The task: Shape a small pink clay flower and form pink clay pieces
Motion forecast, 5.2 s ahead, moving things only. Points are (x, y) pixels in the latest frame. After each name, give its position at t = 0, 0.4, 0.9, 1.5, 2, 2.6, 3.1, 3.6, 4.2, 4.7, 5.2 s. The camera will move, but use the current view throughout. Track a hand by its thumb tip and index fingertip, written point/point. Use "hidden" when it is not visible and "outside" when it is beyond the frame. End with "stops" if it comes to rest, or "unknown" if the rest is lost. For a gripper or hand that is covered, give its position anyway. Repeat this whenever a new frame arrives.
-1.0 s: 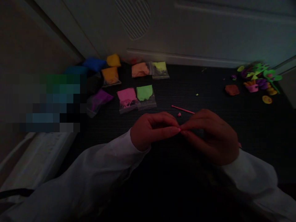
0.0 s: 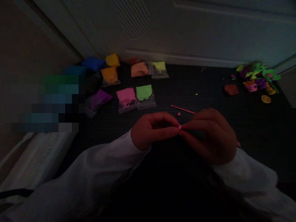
pink clay flower with green leaves: hidden hidden (169, 116) (164, 116) (166, 115) (171, 116) (172, 116) (172, 117) (173, 118) (174, 119) (175, 120)
small pink clay piece: (179, 127) (180, 125) (186, 120) (185, 117) (184, 117) (178, 122) (177, 123) (176, 121) hidden hidden hidden
left hand: (177, 132)/(179, 128) (177, 127)/(177, 128) (168, 118)/(170, 115) (163, 120)/(167, 108) (166, 120)/(169, 102) (170, 118)/(170, 105) (172, 123)/(171, 109) (173, 123)/(173, 112) (172, 122)/(172, 111) (173, 121)/(172, 113) (174, 123)/(173, 115)
right hand: (183, 133)/(183, 127) (184, 134)/(182, 126) (191, 126)/(189, 120) (190, 123)/(188, 117) (189, 123)/(187, 117) (184, 128)/(182, 123) (182, 129)/(180, 123) (181, 128)/(180, 123) (183, 129)/(182, 124) (183, 130)/(183, 123) (183, 130)/(181, 124)

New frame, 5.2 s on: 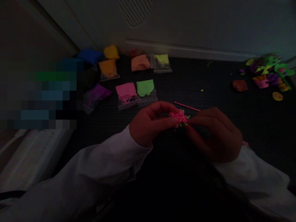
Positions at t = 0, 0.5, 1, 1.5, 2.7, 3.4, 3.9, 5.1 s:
pink clay flower with green leaves: (180, 118) (180, 118) (178, 117) (169, 110) (169, 114) stops
left hand: (179, 121)/(179, 112) (179, 121)/(178, 113) (177, 120)/(177, 110) (170, 114)/(170, 101) (168, 116)/(170, 106) (169, 112)/(169, 106) (170, 112)/(170, 106) (179, 119)/(178, 115)
right hand: (189, 129)/(188, 123) (188, 128)/(186, 122) (186, 127)/(183, 121) (195, 116)/(191, 112) (186, 139)/(179, 132) (189, 115)/(186, 111) (186, 116)/(183, 108) (185, 133)/(184, 128)

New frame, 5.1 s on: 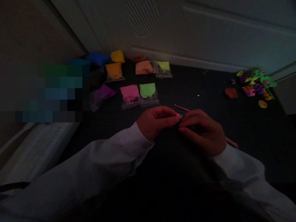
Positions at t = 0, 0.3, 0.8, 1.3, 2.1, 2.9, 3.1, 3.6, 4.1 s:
small pink clay piece: (178, 116) (178, 117) (178, 118) (179, 119) (180, 120) (181, 120) (183, 122) (184, 130) (198, 118)
left hand: (178, 119)/(177, 116) (180, 120)/(180, 114) (180, 121)/(178, 115) (181, 123)/(179, 117) (180, 120)/(177, 117) (181, 121)/(179, 116) (181, 121)/(181, 114) (185, 128)/(184, 110) (168, 117)/(173, 106)
right hand: (183, 131)/(182, 127) (182, 131)/(183, 126) (182, 129)/(182, 125) (183, 127)/(184, 124) (185, 126)/(184, 122) (185, 128)/(183, 122) (193, 121)/(191, 114) (185, 135)/(179, 130) (198, 122)/(194, 119)

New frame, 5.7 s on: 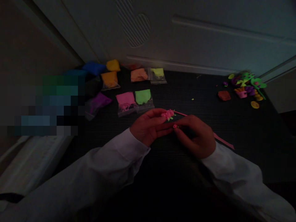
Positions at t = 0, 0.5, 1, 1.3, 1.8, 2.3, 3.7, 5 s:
pink clay flower with green leaves: (168, 115) (170, 116) (171, 118) (172, 120) (173, 121) stops
left hand: (165, 119)/(167, 111) (167, 122)/(167, 113) (171, 126)/(168, 116) (173, 128)/(169, 117) (175, 130)/(172, 120) (170, 126)/(166, 112) (171, 126)/(171, 115) (172, 129)/(169, 113)
right hand: (179, 133)/(174, 126) (180, 132)/(178, 126) (181, 131)/(183, 124) (181, 132)/(182, 125) (181, 131)/(182, 124) (181, 132)/(182, 126) (181, 135)/(180, 129) (178, 134)/(179, 129)

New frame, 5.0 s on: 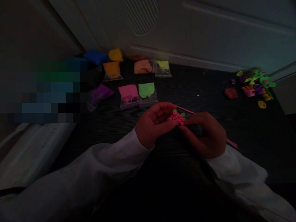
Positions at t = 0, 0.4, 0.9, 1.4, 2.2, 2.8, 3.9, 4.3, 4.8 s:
left hand: (177, 124)/(175, 108) (174, 120)/(176, 107) (172, 116)/(175, 106) (176, 118)/(176, 115) (177, 125)/(176, 113) (176, 126)/(176, 116) (174, 123)/(178, 108) (165, 114)/(170, 104) (178, 121)/(175, 110)
right hand: (183, 130)/(185, 125) (185, 128)/(186, 124) (187, 129)/(190, 119) (185, 135)/(190, 119) (188, 130)/(189, 116) (178, 131)/(183, 116) (187, 114)/(185, 107) (195, 109)/(192, 107) (200, 107)/(197, 107)

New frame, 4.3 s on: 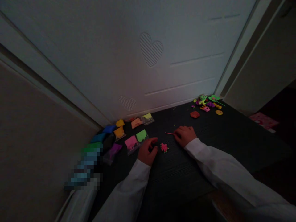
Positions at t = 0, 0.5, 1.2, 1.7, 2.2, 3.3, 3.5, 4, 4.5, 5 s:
pink clay flower with green leaves: (164, 148) (164, 147) (165, 145) (181, 144) (173, 136) (168, 134) (168, 134) (168, 134) (168, 134) (165, 134)
left hand: (157, 147)/(158, 139) (166, 148)/(163, 141) (166, 150)/(164, 136) (180, 154)/(174, 126) (172, 142)/(170, 122) (147, 147)/(147, 141) (146, 144)/(147, 144) (146, 144)/(148, 143) (147, 143)/(147, 142) (150, 142)/(149, 135)
right hand: (176, 135)/(175, 134) (178, 132)/(178, 132) (178, 133)/(177, 132) (177, 133)/(177, 133) (178, 133)/(177, 132) (181, 130)/(182, 129) (181, 130)/(182, 130) (174, 133)/(172, 130) (168, 136)/(165, 127) (165, 138)/(163, 127)

